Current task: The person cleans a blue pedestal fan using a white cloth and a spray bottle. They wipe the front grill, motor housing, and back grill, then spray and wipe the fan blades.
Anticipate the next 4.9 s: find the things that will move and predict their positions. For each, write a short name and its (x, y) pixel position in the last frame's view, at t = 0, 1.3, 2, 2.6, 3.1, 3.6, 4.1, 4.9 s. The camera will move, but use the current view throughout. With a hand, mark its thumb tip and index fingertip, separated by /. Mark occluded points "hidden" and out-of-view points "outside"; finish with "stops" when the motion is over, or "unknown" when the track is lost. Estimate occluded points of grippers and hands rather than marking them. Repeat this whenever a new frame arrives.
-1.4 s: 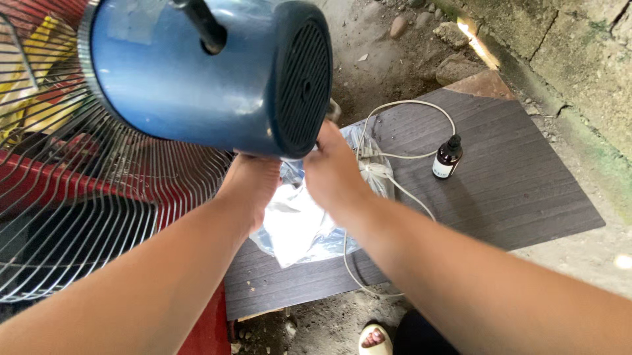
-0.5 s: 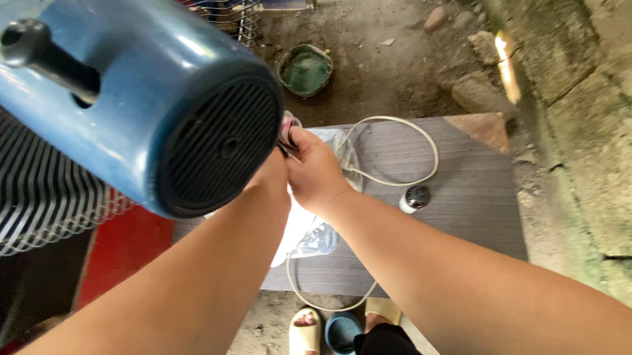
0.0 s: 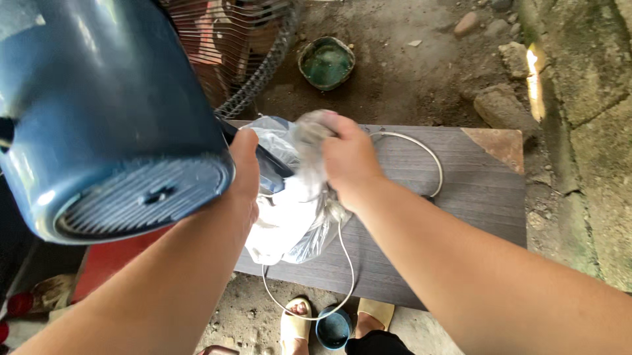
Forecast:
blue pedestal fan: (109, 118) (112, 127) (117, 118) (116, 130) (132, 109) (127, 123) (138, 102) (138, 102)
white cloth: (296, 192) (279, 193) (293, 222) (272, 210) (285, 229) (274, 244) (254, 259) (209, 277)
left hand: (247, 132)/(242, 130) (265, 134)/(240, 112) (271, 140)/(255, 142) (265, 137)/(257, 139) (250, 159)/(253, 151) (245, 227)/(255, 213) (200, 223)/(234, 225) (163, 234)/(200, 229)
right hand: (325, 143)/(312, 122) (255, 106)/(224, 112) (303, 151)/(285, 183) (286, 144)/(271, 139) (300, 158)/(287, 174) (279, 201)/(291, 161) (288, 230)/(255, 220) (227, 235)/(232, 223)

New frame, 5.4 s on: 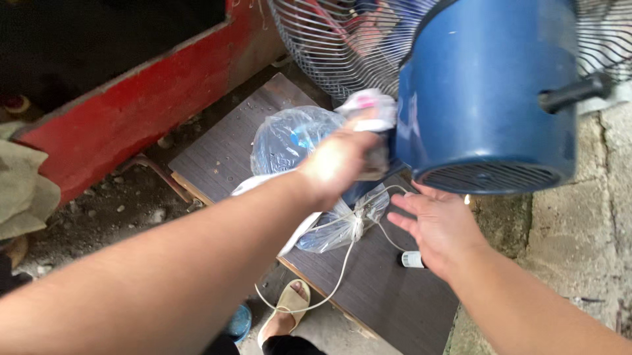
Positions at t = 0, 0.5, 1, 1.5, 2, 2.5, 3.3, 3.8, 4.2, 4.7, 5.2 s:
blue pedestal fan: (484, 99) (469, 117) (479, 113) (495, 110) (492, 108) (482, 112) (484, 109) (487, 109) (484, 122) (486, 120) (484, 106)
white cloth: (360, 123) (332, 165) (324, 166) (308, 162) (309, 170) (317, 174) (308, 177) (329, 169) (303, 167) (299, 173) (332, 183)
left hand: (369, 135)/(379, 123) (400, 150)/(403, 126) (392, 151)/(398, 132) (361, 156)/(374, 145) (369, 182)/(378, 176) (391, 172)/(388, 143) (372, 179)/(372, 160) (414, 168)/(429, 133) (358, 154)/(357, 139) (350, 178)/(346, 160) (418, 188)/(438, 151)
right hand: (404, 196)/(408, 181) (422, 189)/(427, 170) (401, 194)/(409, 166) (401, 189)/(396, 181) (402, 184)/(414, 178) (405, 194)/(395, 187) (409, 195)/(400, 179) (417, 178)/(400, 174) (414, 192)/(416, 177) (412, 194)/(406, 167) (412, 172)/(397, 170)

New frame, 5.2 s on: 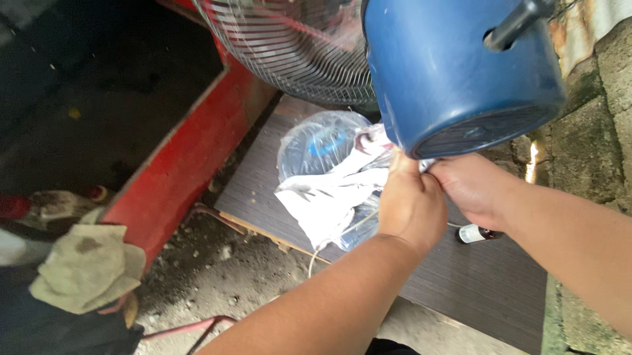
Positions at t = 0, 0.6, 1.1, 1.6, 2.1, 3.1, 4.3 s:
blue pedestal fan: (454, 74) (477, 45) (477, 45) (477, 45) (463, 60) (453, 27) (449, 49)
white cloth: (334, 192) (395, 187) (411, 240) (520, 196) (545, 143) (556, 49) (462, 174)
left hand: (420, 173)/(428, 130) (384, 173)/(403, 161) (381, 155)/(382, 175) (409, 101)/(403, 127) (479, 76)/(389, 106) (440, 41)/(396, 88) (451, 63)/(398, 102)
right hand: (412, 157)/(398, 159) (443, 174)/(426, 166) (436, 197)/(417, 191) outside/(600, 95) (500, 52)/(494, 16) (537, 96)/(523, 56) (508, 22)/outside

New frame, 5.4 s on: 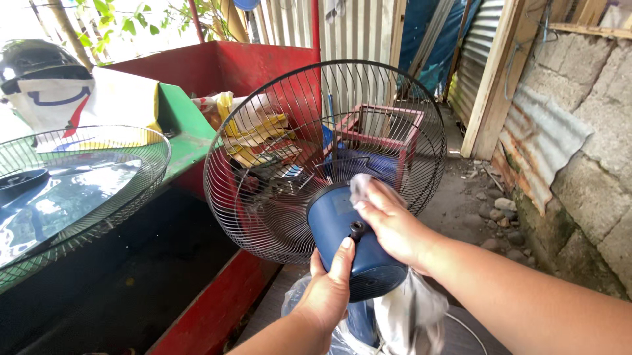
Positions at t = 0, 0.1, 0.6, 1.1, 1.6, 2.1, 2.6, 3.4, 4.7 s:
blue pedestal fan: (348, 232) (350, 233) (343, 232) (348, 240) (353, 230) (348, 226) (339, 226) stops
white cloth: (405, 281) (402, 293) (386, 263) (345, 194) (394, 317) (380, 286) (374, 308) (363, 300) (360, 309)
left hand: (349, 238)/(322, 246) (348, 237)/(322, 246) (344, 234)/(318, 246) (346, 234)/(318, 242) (348, 235)/(318, 246) (333, 226)/(322, 241) (312, 225)/(358, 243) (315, 224)/(366, 243) (310, 221)/(354, 243)
right hand: (360, 202)/(359, 178) (371, 199)/(372, 188) (377, 232)/(363, 210) (346, 202)/(328, 195) (390, 198)/(361, 215) (394, 272)/(386, 238) (339, 240)/(328, 230) (346, 233)/(342, 222) (344, 230)/(339, 211)

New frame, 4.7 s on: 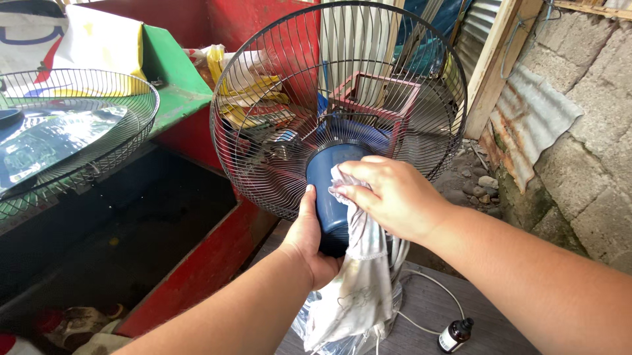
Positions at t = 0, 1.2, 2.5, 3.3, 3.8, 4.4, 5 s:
white cloth: (357, 264) (356, 271) (369, 276) (360, 307) (379, 307) (378, 306) (378, 321)
brown spray bottle: (455, 335) (455, 335) (455, 335) (455, 335) (455, 335) (461, 320) (457, 281)
left hand: (309, 182)/(351, 205) (320, 178)/(344, 208) (289, 203)/(326, 222) (340, 289)/(349, 290) (358, 255)/(375, 278) (365, 276)/(378, 285) (397, 281)/(398, 289)
right hand: (345, 189)/(340, 170) (384, 185)/(385, 172) (385, 229)/(366, 233) (388, 266)/(379, 279) (449, 324)/(436, 302) (456, 318)/(451, 309) (425, 270)/(427, 259)

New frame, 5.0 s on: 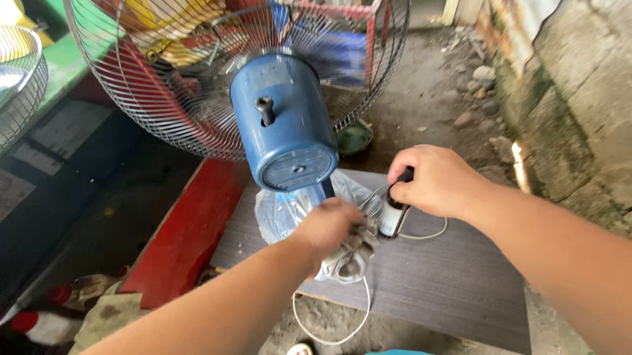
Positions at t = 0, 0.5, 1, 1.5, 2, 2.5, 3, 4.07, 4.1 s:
blue pedestal fan: (281, 118) (281, 118) (306, 115) (349, 92) (343, 60) (305, 97) (291, 107) (290, 97) (290, 97)
white cloth: (351, 251) (309, 276) (235, 296) (215, 299) (223, 313) (232, 328) (243, 315) (266, 263) (265, 263)
brown spray bottle: (395, 207) (288, 238) (167, 260) (156, 265) (188, 325) (192, 301) (191, 287) (121, 225) (118, 225)
left hand: (365, 210)/(370, 217) (353, 245)/(339, 235) (266, 247)/(267, 240) (244, 256)/(243, 252) (243, 335)/(257, 291) (259, 305)/(260, 282) (267, 287)/(262, 264) (279, 190)/(287, 182) (279, 191)/(287, 179)
right hand: (394, 194)/(397, 181) (311, 163)/(307, 158) outside outside outside outside outside (231, 163)/(236, 138) (234, 168)/(238, 149)

